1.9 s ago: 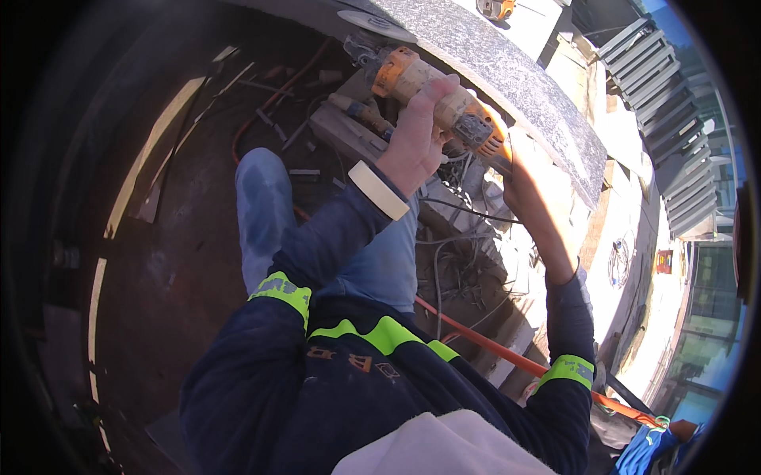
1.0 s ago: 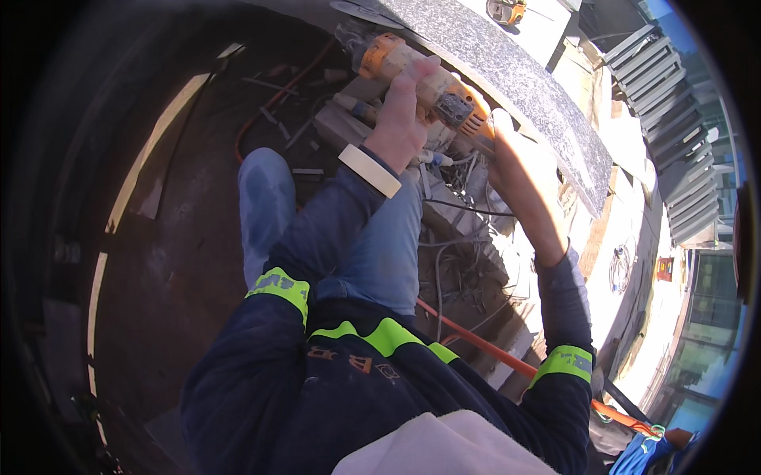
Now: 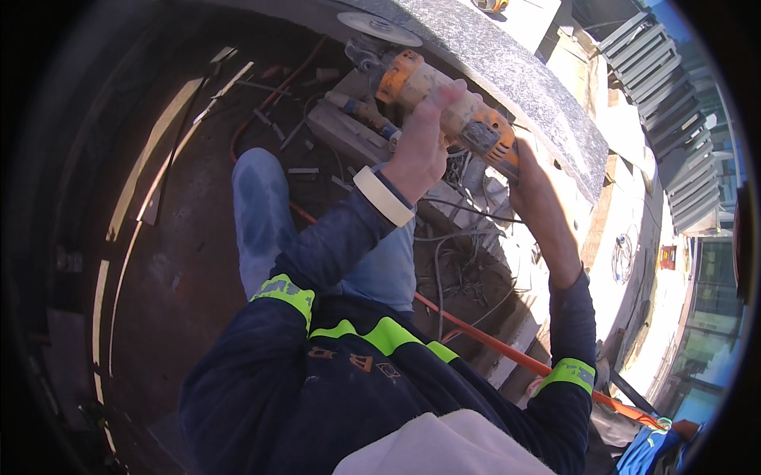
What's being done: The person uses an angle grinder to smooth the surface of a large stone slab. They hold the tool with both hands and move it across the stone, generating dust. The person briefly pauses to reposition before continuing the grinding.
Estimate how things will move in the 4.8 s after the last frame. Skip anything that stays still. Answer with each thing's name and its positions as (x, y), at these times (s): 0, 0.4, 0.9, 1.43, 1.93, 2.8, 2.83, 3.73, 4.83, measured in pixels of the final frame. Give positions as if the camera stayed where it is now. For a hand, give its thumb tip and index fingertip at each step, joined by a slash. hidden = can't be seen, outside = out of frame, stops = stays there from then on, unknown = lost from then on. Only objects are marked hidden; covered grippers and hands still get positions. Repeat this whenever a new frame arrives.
orange angle grinder: (433, 93) (402, 70) (423, 87) (420, 83) (400, 69) (420, 89) (417, 86) (442, 101) (414, 79)
left hand: (456, 84)/(459, 85) (422, 57)/(422, 59) (446, 77)/(447, 80) (443, 73)/(445, 76) (420, 56)/(422, 57) (443, 80)/(444, 82) (439, 76)/(440, 78) (466, 92)/(467, 94) (434, 65)/(434, 68)
right hand: (516, 176)/(512, 139) (490, 144)/(489, 109) (509, 170)/(509, 134) (506, 165)/(504, 126) (495, 148)/(491, 117) (506, 166)/(502, 134) (505, 163)/(500, 130) (517, 183)/(521, 146) (503, 159)/(500, 132)

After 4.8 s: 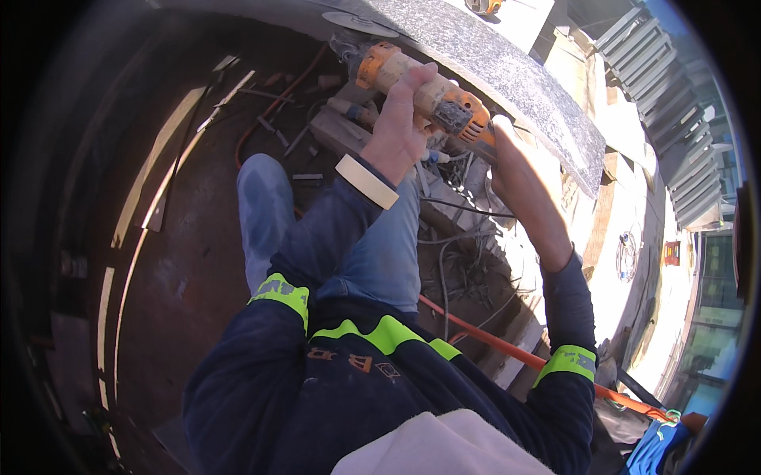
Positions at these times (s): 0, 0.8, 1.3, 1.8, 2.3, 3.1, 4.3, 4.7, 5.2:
orange angle grinder: (413, 82) (416, 86) (402, 74) (449, 107) (415, 83) (450, 106) (447, 106) (442, 102) (410, 78)
left hand: (431, 67)/(431, 71) (436, 74)/(439, 76) (421, 61)/(424, 64) (468, 99)/(472, 100) (435, 71)/(437, 74) (470, 98)/(475, 102) (469, 97)/(471, 100) (463, 93)/(468, 95) (428, 64)/(432, 68)
right hand: (502, 158)/(498, 131) (508, 161)/(501, 126) (496, 152)/(489, 116) (522, 182)/(518, 156) (502, 159)/(500, 122) (519, 183)/(517, 156) (523, 175)/(525, 144) (522, 175)/(522, 142) (500, 154)/(493, 116)

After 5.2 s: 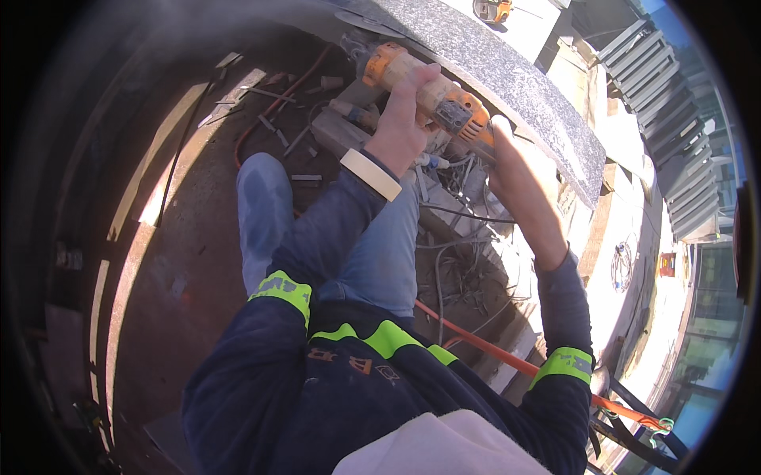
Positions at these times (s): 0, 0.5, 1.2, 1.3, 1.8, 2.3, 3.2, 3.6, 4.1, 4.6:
orange angle grinder: (415, 83) (448, 109) (460, 119) (455, 115) (426, 91) (423, 102) (215, 150) (154, 185) (162, 198) (191, 160)
left hand: (434, 70)/(437, 74) (471, 101)/(474, 104) (482, 114)/(487, 115) (477, 109)/(481, 110) (445, 81)/(446, 83) (435, 92)/(432, 90) (204, 135)/(215, 137) (148, 166)/(159, 170) (134, 180)/(156, 179) (175, 147)/(176, 154)
right hand: (501, 163)/(495, 125) (522, 190)/(519, 156) (527, 197)/(528, 163) (525, 193)/(526, 159) (508, 168)/(506, 131) (498, 167)/(496, 129) (285, 131)/(258, 115) (216, 158)/(190, 140) (413, 236)/(409, 220) (395, 377)/(402, 373)

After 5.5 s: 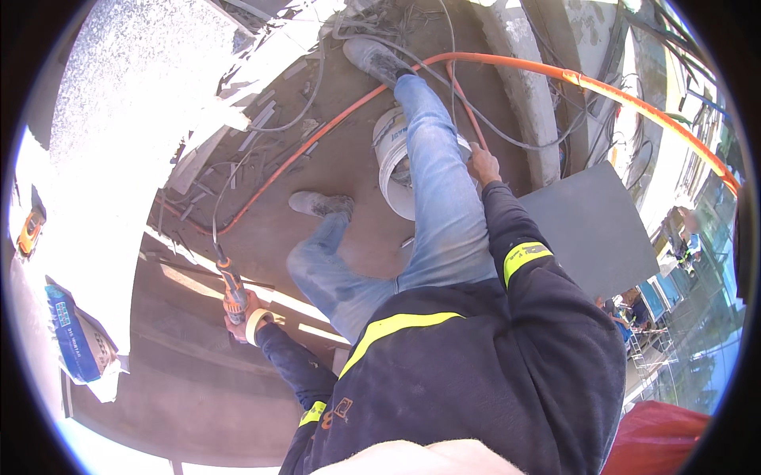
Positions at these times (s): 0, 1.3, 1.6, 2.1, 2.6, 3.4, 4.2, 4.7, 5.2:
orange angle grinder: (234, 297) (209, 306) (181, 296) (173, 285) (161, 257) (144, 263) (145, 294) (146, 271) (142, 295)
white plastic bucket: (407, 166) (385, 220) stops
left hand: (229, 297)/(229, 307) (200, 314)/(195, 297) (170, 305)/(163, 287) (177, 328)/(155, 299) (162, 305)/(127, 251) (149, 312)/(114, 252) (146, 325)/(120, 285) (146, 311)/(126, 272) (135, 317)/(123, 292)
right hand: (473, 155)/(471, 147) (229, 286)/(185, 322) (231, 215)/(171, 253) (224, 182)/(159, 223) (211, 150)/(149, 200) (192, 165)/(140, 197) (172, 211)/(141, 236) (185, 173)/(138, 204) (163, 210)/(133, 238)

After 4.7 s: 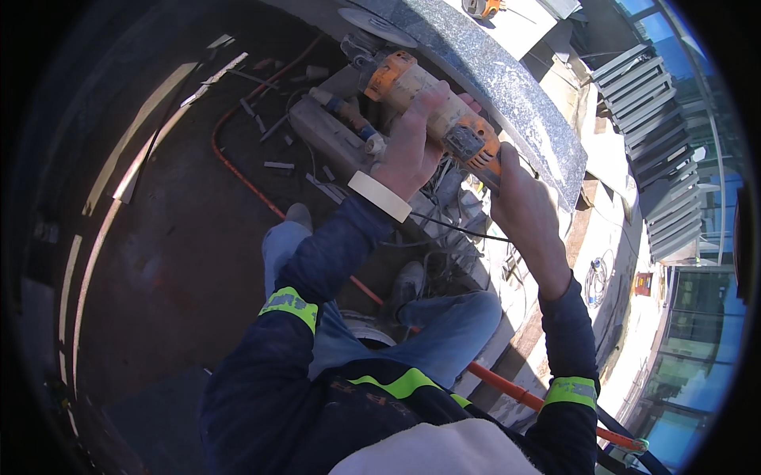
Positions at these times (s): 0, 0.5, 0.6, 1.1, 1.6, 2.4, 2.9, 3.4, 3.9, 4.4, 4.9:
orange angle grinder: (426, 100) (394, 70) (400, 76) (438, 110) (402, 79) (437, 111) (401, 77) (435, 111) (430, 104) (415, 89) (415, 90)
left hand: (439, 89)/(446, 88) (407, 54)/(409, 56) (415, 59)/(416, 61) (460, 101)/(457, 98) (420, 64)/(419, 63) (460, 102)/(455, 96) (416, 59)/(415, 60) (455, 100)/(450, 97) (450, 94)/(448, 94) (435, 75)/(434, 74) (435, 76)/(430, 73)
right hand: (497, 185)/(500, 149) (479, 157)/(478, 126) (483, 164)/(483, 131) (511, 195)/(513, 158) (487, 160)/(486, 129) (512, 196)/(514, 161) (486, 159)/(486, 130) (509, 202)/(510, 165) (504, 188)/(506, 157) (496, 173)/(496, 137) (490, 177)/(496, 146)

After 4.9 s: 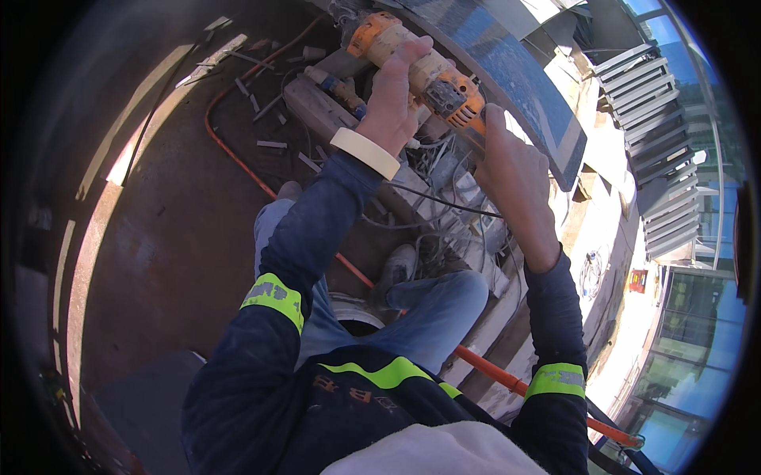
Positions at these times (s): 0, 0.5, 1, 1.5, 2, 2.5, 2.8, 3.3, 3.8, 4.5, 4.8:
orange angle grinder: (407, 59) (436, 87) (447, 100) (427, 76) (430, 69) (413, 62) (443, 97) (425, 73) (400, 50) (443, 94) (450, 100)
left hand: (426, 44)/(422, 44) (458, 76)/(456, 76) (465, 87)/(462, 84) (448, 61)/(448, 66) (452, 64)/(455, 68) (441, 56)/(443, 61) (480, 100)/(476, 99) (457, 72)/(451, 72) (427, 44)/(425, 52) (483, 99)/(476, 96) (488, 105)/(485, 104)
right hand: (484, 151)/(490, 119) (509, 181)/(512, 144) (514, 189)/(520, 150) (504, 164)/(506, 131) (494, 152)/(497, 113) (491, 156)/(493, 122) (513, 192)/(519, 154) (500, 165)/(502, 132) (482, 140)/(483, 110) (513, 191)/(518, 154) (518, 195)/(523, 158)

